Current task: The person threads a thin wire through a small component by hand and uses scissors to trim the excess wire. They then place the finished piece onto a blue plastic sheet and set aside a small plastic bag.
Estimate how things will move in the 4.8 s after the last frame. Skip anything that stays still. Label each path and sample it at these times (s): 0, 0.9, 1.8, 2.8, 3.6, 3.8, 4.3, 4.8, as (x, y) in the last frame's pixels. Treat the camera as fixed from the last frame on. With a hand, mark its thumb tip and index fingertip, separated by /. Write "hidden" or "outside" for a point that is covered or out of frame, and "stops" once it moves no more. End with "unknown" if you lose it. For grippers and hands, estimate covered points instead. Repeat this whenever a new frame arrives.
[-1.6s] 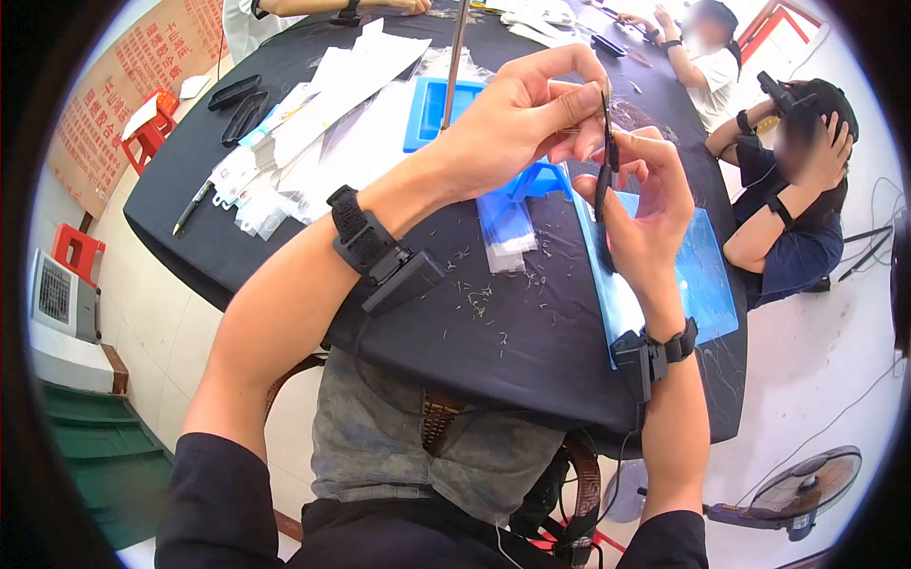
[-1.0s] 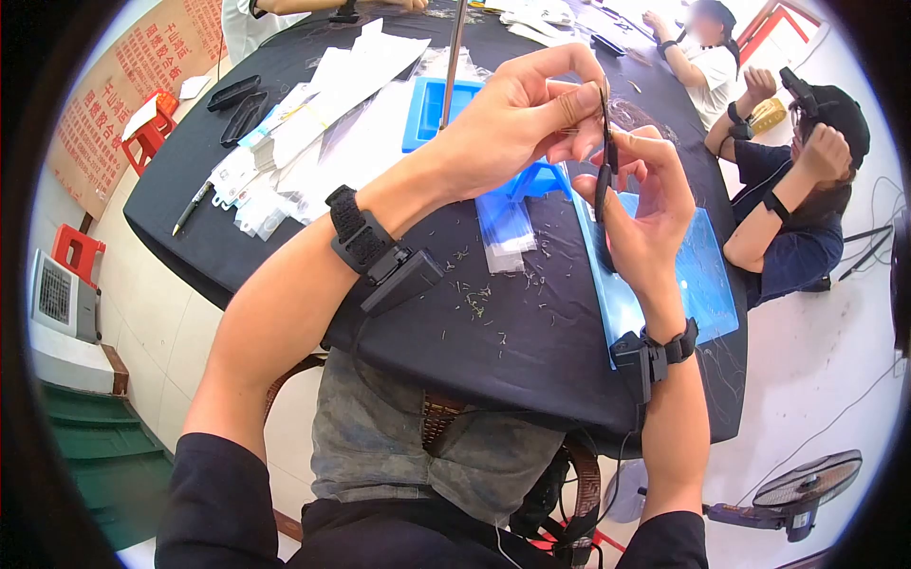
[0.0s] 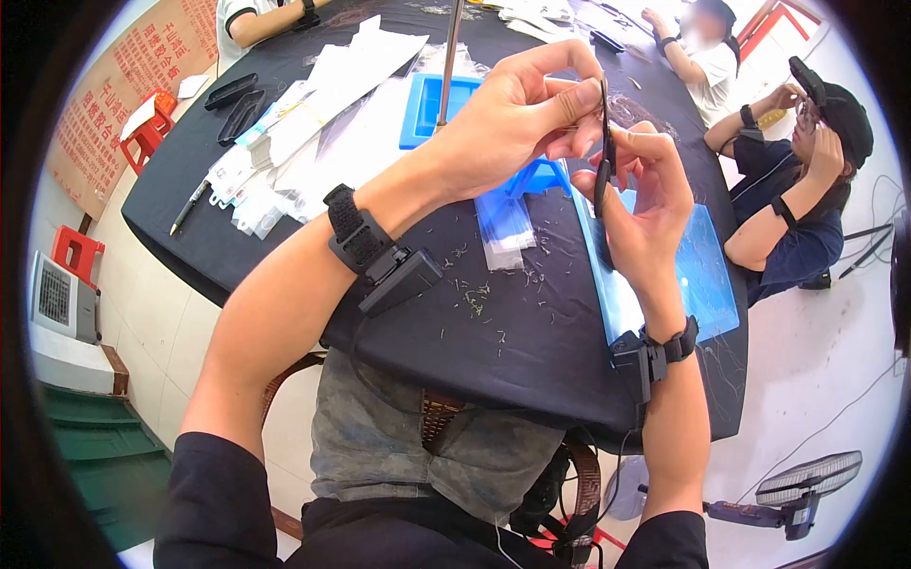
black scissors: (606, 154) (602, 154) (599, 151) (623, 138) (619, 181) (617, 184) (612, 182) (612, 165)
small component with thin wire: (599, 91) (596, 95) (596, 95) (596, 103) (608, 121) (610, 124) (608, 125) (600, 116)
left hand: (601, 94)/(607, 103) (599, 94)/(604, 107) (593, 87)/(602, 105) (591, 86)/(598, 107) (609, 99)/(609, 122) (610, 98)/(612, 127) (610, 106)/(618, 129) (599, 99)/(610, 120)
right hand: (576, 175)/(603, 137) (577, 177)/(601, 144) (575, 178)/(593, 141) (604, 160)/(615, 125) (580, 199)/(624, 136) (581, 196)/(621, 137) (574, 195)/(614, 135) (578, 191)/(611, 134)

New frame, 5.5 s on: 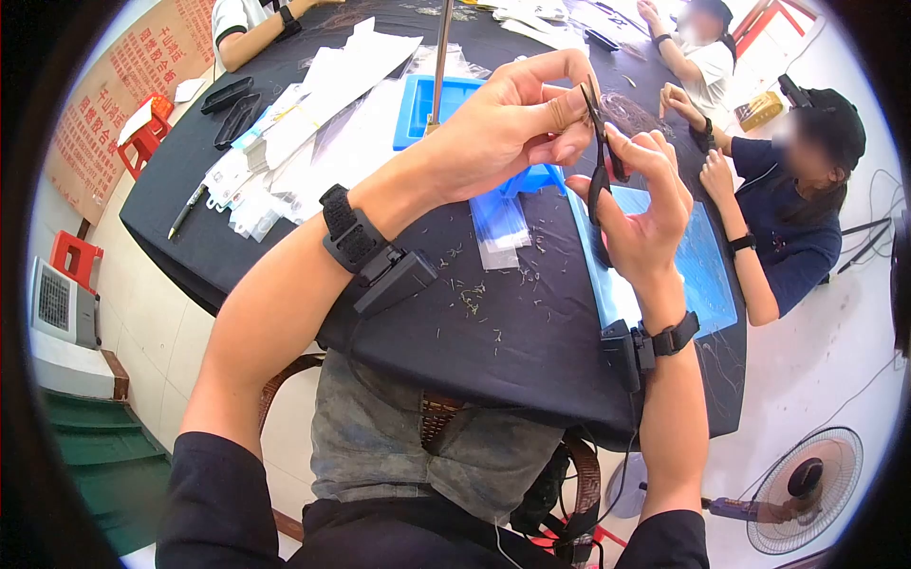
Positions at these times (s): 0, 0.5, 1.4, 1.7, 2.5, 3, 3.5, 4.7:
black scissors: (599, 156) (598, 154) (661, 129) (648, 132) (640, 135) (610, 174) (582, 211) (590, 212)
small component with thin wire: (587, 108) (583, 109) (600, 127) (602, 141) (607, 145) (573, 92) (609, 117) (596, 132)
left hand: (587, 93)/(596, 115) (583, 91)/(594, 110) (610, 109)/(598, 124) (611, 127)/(598, 138) (614, 131)/(602, 146) (580, 91)/(580, 117) (610, 106)/(608, 131) (594, 116)/(588, 141)
right hand: (573, 182)/(601, 131) (588, 178)/(600, 135) (626, 137)/(651, 115) (610, 148)/(636, 120) (615, 144)/(628, 125) (597, 185)/(623, 177) (583, 214)/(591, 206) (607, 142)/(603, 134)

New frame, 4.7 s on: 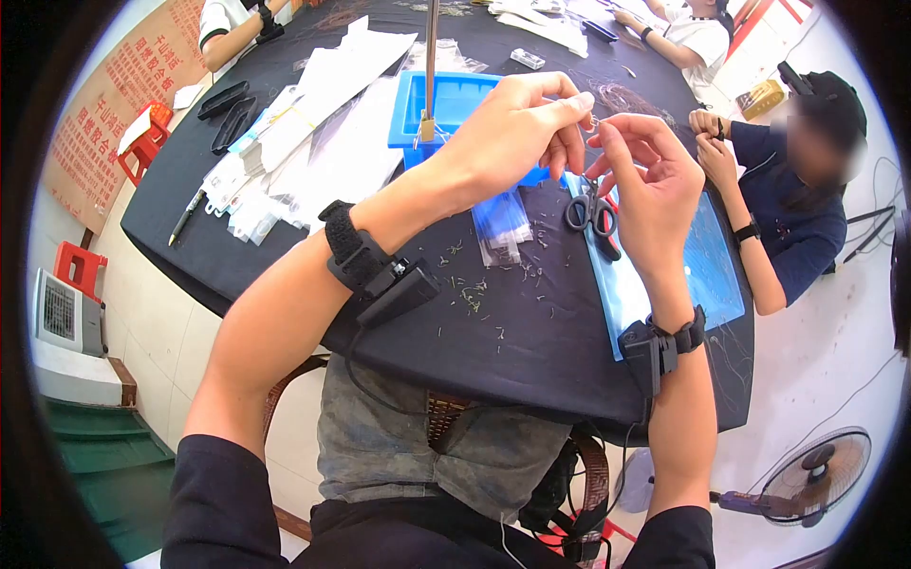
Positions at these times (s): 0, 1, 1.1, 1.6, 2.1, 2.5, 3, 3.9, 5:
small component with thin wire: (594, 122) (598, 123) (600, 125) (602, 125) (594, 125) (611, 129) (619, 125) stops
left hand: (591, 105)/(585, 131) (593, 111)/(587, 132) (596, 113)/(589, 133) (596, 118)/(586, 132) (591, 121)/(578, 130) (608, 135)/(603, 143) (615, 133)/(615, 132) stops
right hand: (605, 132)/(601, 124) (605, 138)/(608, 126) (605, 138)/(608, 129) (619, 132)/(611, 130) (600, 136)/(597, 135) (625, 127)/(610, 120) (630, 129)/(614, 118) (634, 125)/(619, 113) (636, 126)/(612, 118)

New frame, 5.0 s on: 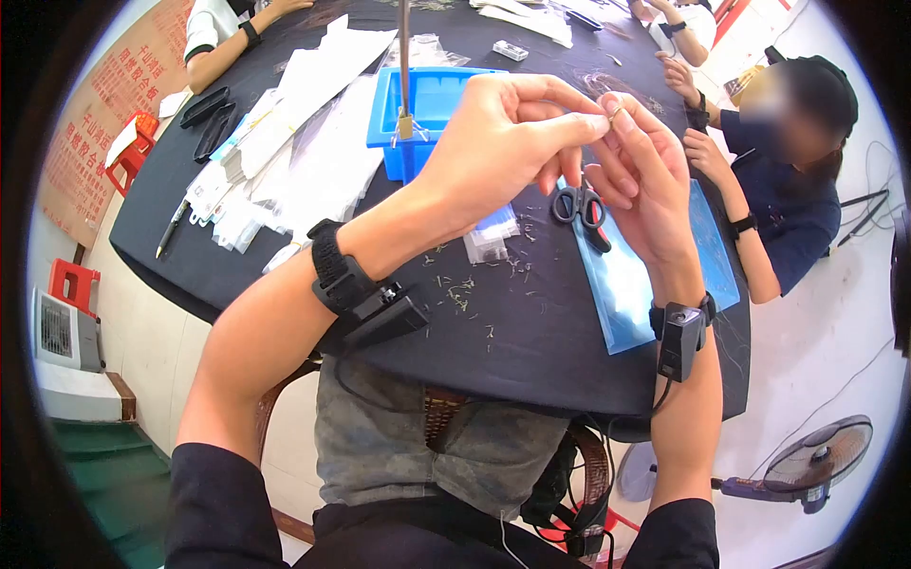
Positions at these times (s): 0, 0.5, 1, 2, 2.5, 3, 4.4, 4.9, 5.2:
small component with thin wire: (611, 115) (611, 114) (612, 113) hidden hidden outside hidden hidden hidden
metal rod with clip: (404, 57) (404, 57) (404, 57) (404, 57) (404, 57) (404, 57) (421, 4) outside outside
right hand: (621, 113)/(596, 106) (627, 111)/(602, 107) (624, 114)/(603, 105) (569, 143)/(566, 145) (551, 157)/(550, 159) (552, 158)/(551, 159) (515, 163)/(506, 147) outside unknown

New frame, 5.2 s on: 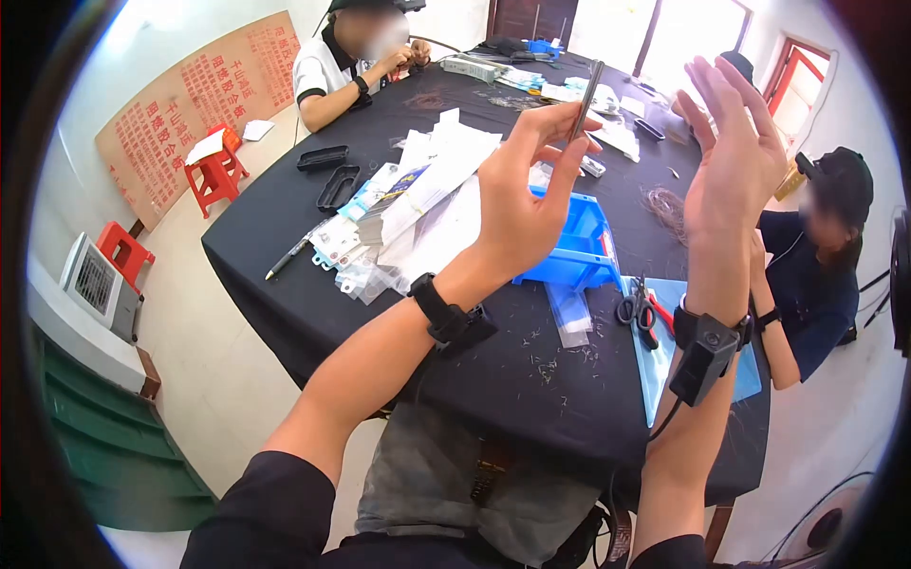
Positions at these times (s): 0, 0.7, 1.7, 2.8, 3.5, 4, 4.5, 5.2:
small clear plastic bag: hidden hidden hidden hidden (576, 68) (576, 116) (594, 126) (618, 139)
metal rod with clip: (574, 139) (554, 140) (582, 144) (583, 145) (575, 159) (578, 154) (584, 161) (597, 166)
left hand: (587, 147)/(579, 110) (582, 133)/(568, 103) (590, 142)/(593, 111) (578, 133)/(583, 107) (535, 132)/(545, 143) (562, 131)/(575, 116) (581, 163)/(564, 166) (597, 201)/(595, 155)
right hand: (721, 79)/(714, 64) (607, 110)/(633, 71) (640, 63)/(677, 63) (605, 90)/(646, 44) (568, 161)/(591, 76) (553, 231)/(550, 175) (631, 94)/(613, 62) (673, 65)/(649, 44)

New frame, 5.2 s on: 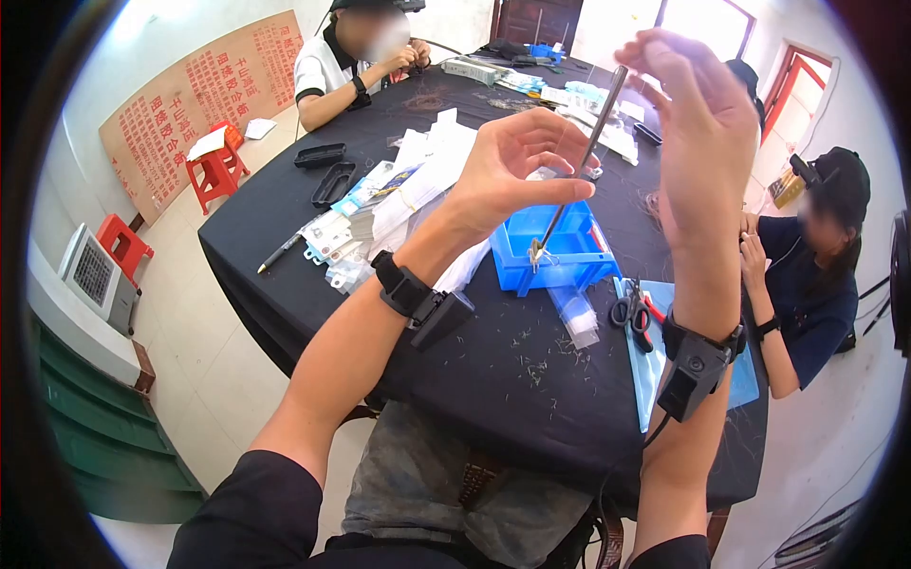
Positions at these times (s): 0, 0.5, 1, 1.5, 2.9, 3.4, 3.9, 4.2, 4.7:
small clear plastic bag: (605, 128) (663, 198) (587, 192) (555, 208) (543, 190) (527, 100) (506, 131) (495, 142) (485, 160)
left hand: (586, 194)/(584, 147) (478, 85)/(537, 95) (507, 154)/(560, 112) (547, 171)/(564, 113) (479, 95)/(494, 91) (470, 101)/(475, 100) (462, 127)/(465, 132) (468, 157)/(468, 151) (454, 128)/(461, 129)
right hand: (660, 52)/(637, 33) (812, 94)/(797, 54) (611, 140)/(602, 125) (590, 135)/(590, 127) (764, 73)/(743, 61) (839, 107)/(821, 86) (856, 109)/(834, 78) (864, 117)/(841, 77) (732, 71)/(716, 59)

